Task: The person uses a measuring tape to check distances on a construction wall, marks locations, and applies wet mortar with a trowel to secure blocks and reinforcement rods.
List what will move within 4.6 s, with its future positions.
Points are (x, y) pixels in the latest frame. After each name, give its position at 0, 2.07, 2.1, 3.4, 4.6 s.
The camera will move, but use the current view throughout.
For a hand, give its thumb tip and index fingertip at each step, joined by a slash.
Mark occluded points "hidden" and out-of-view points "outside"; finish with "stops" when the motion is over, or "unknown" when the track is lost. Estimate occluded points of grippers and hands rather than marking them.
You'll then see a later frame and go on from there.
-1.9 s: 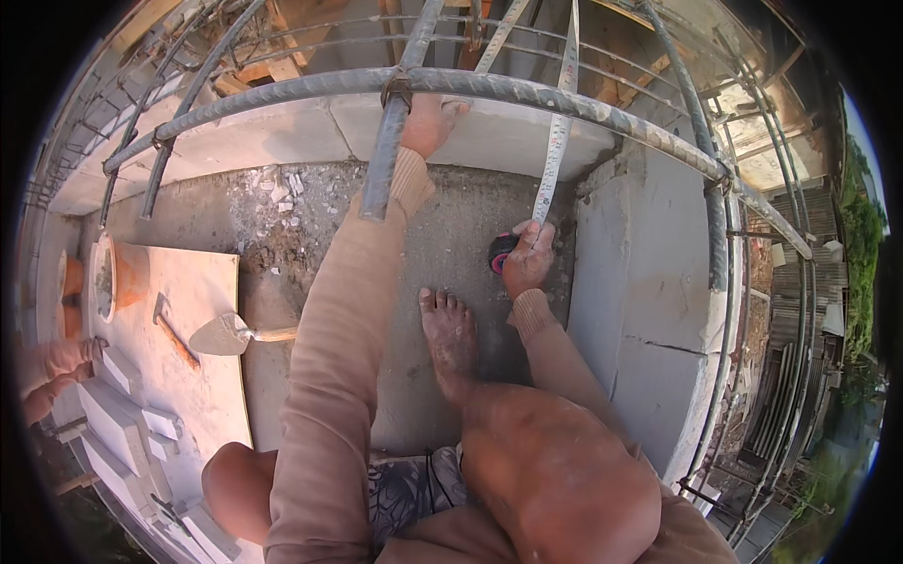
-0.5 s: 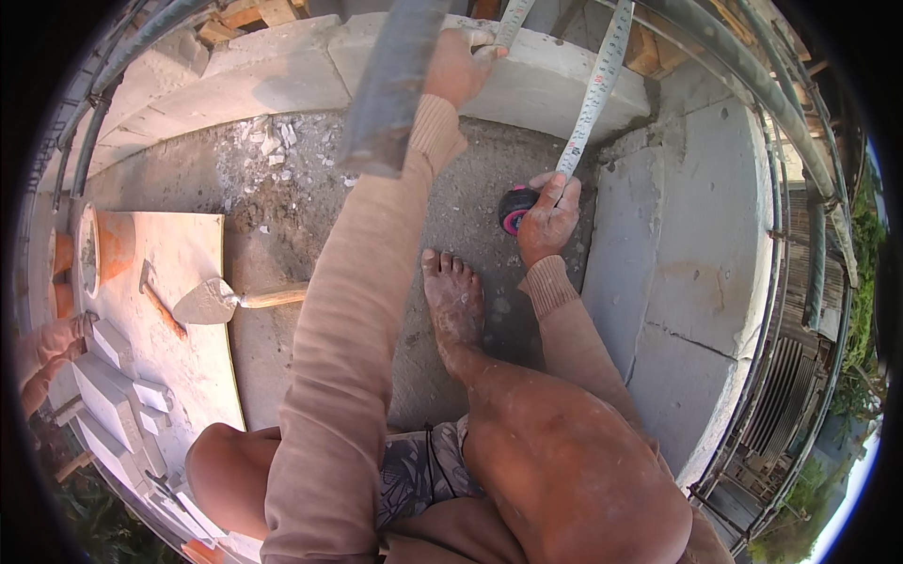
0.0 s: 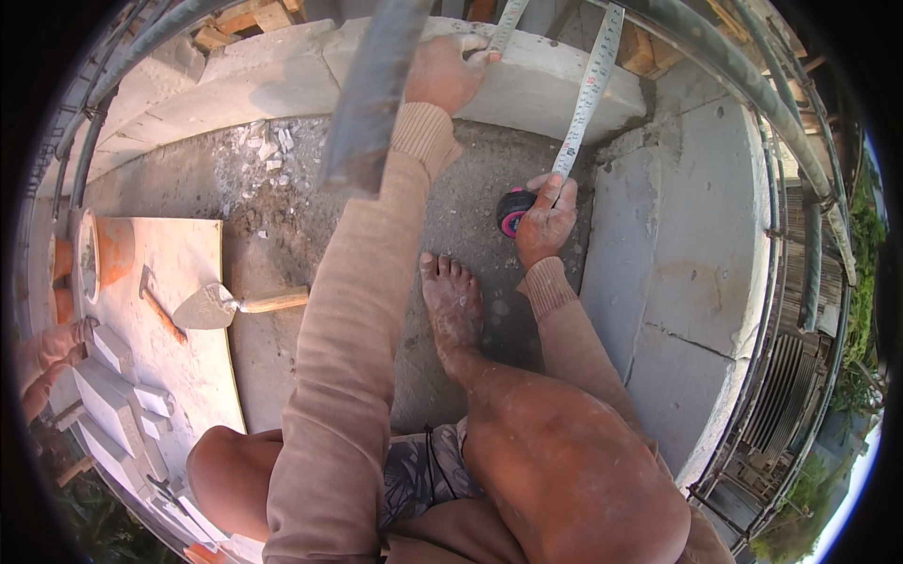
left hand: (501, 55)/(483, 43) (487, 58)/(478, 44) (489, 58)/(478, 44) (482, 59)/(473, 45) (519, 19)/(466, 48)

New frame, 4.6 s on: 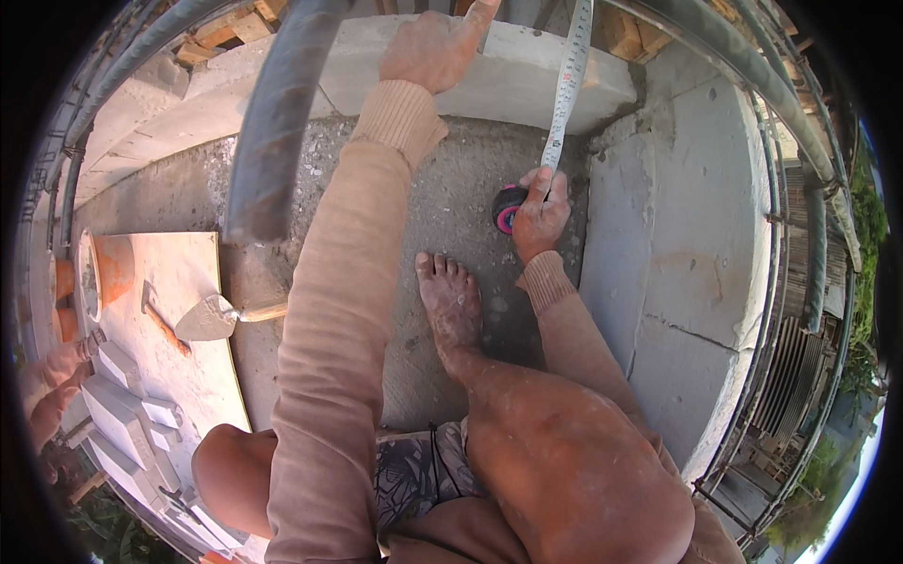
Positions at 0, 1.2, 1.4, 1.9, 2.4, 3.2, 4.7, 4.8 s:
left hand: (498, 11)/(448, 44) (502, 17)/(466, 53) (516, 21)/(474, 56) (505, 17)/(482, 51) (493, 23)/(455, 66) (492, 41)/(465, 49) (480, 47)/(460, 42) (480, 46)/(460, 42)

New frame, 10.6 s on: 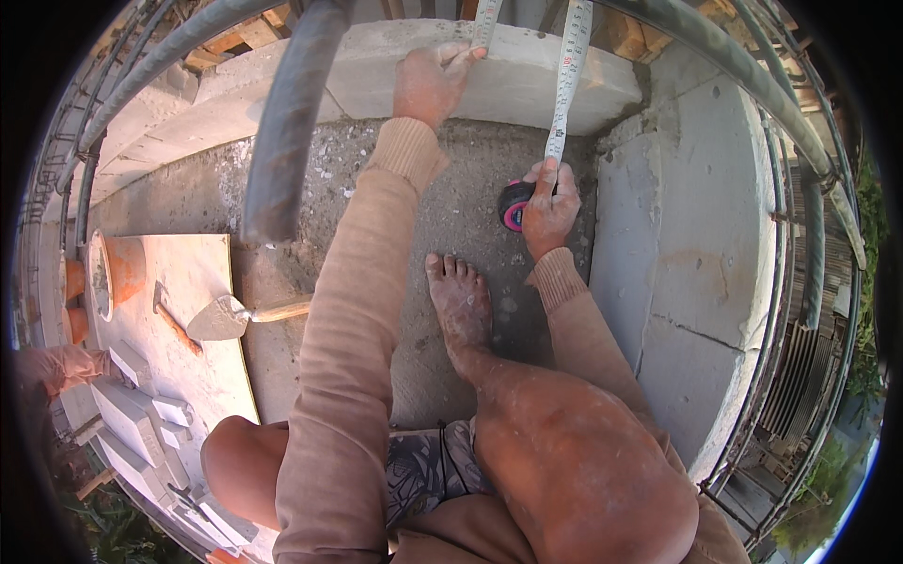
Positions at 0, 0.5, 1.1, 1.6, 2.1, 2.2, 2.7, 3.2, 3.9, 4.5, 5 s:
black and pink tape measure: (516, 206) (513, 203) (509, 208) (470, 267) (376, 303) (361, 300) (331, 344) (344, 351) (273, 382) (187, 411) (90, 446)
left hand: (484, 53)/(464, 47) (483, 53)/(460, 51) (480, 68)/(471, 69) (298, 195)/(289, 184) (97, 314)/(95, 309) (85, 344)/(84, 338) (123, 436)/(123, 429) (144, 484)/(144, 476) (130, 491)/(117, 498) (104, 455)/(107, 452) (86, 471)/(89, 440)
right hand: (549, 159)/(537, 175) (549, 154)/(535, 170) (551, 161)/(532, 170) (521, 205)/(505, 197) (391, 209)/(408, 223) (359, 226)/(385, 229) (373, 329)/(344, 301) (368, 357)/(315, 334) (287, 386)/(243, 363) (150, 454)/(160, 445) (70, 452)/(76, 449)

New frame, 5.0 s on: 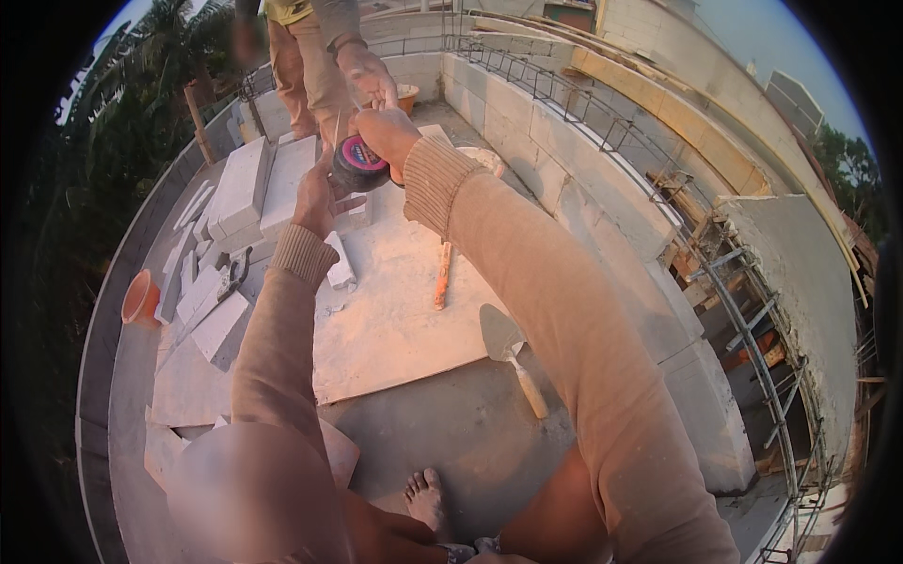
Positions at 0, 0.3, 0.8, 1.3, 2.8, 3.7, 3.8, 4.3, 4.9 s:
black and pink tape measure: (360, 161) (322, 129) (297, 88) hidden hidden hidden hidden hidden hidden
wooden-handled trowel: (511, 354) (511, 354) (511, 354) (508, 361) (688, 350) (660, 301) (639, 307) (550, 274) (573, 311)
left hand: (329, 143)/(352, 156) (304, 116)/(334, 129) (278, 109)/(284, 104) (374, 109)/(376, 116) outside/(545, 535) outside/(551, 544) outside/(555, 542) outside/(552, 512) (555, 550)/(551, 482)
right hand: (354, 122)/(353, 133) (340, 103)/(340, 113) (361, 223)/(387, 183) (498, 393)/(516, 368) (675, 333)/(672, 336) (647, 295)/(642, 298) (619, 311)/(615, 311) (593, 313)/(594, 289) (604, 281)/(598, 268)

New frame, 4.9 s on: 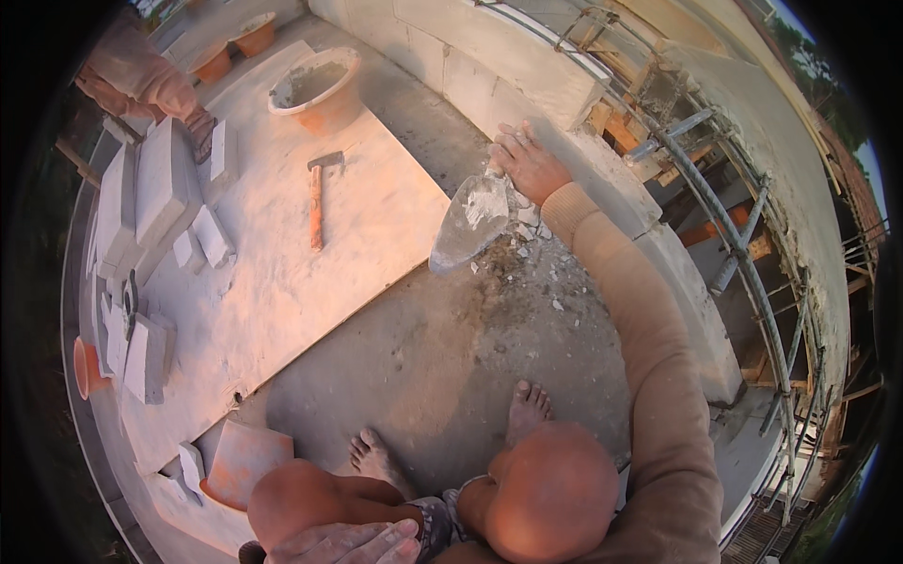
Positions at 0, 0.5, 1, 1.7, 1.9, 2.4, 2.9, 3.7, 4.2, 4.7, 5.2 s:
wooden-handled trowel: (481, 207) (464, 278) (499, 337) (466, 315) (444, 317) (448, 321) (448, 316) (449, 313) (448, 320) (451, 340) hidden
left hand: outside/(417, 537) outside/(426, 562) (378, 543)/(338, 513) outside/(453, 560) outside outside outside outside outside (148, 221)/(176, 210) (212, 299)/(229, 301)
right hand: (515, 161)/(504, 148) (488, 229)/(480, 214) (479, 363)/(492, 337) (448, 370)/(461, 344) (444, 371)/(457, 346) (438, 363)/(454, 341) (446, 357)/(463, 338) (450, 354)/(467, 336) (446, 354)/(465, 342) (350, 260)/(365, 239) (325, 224)/(344, 217)

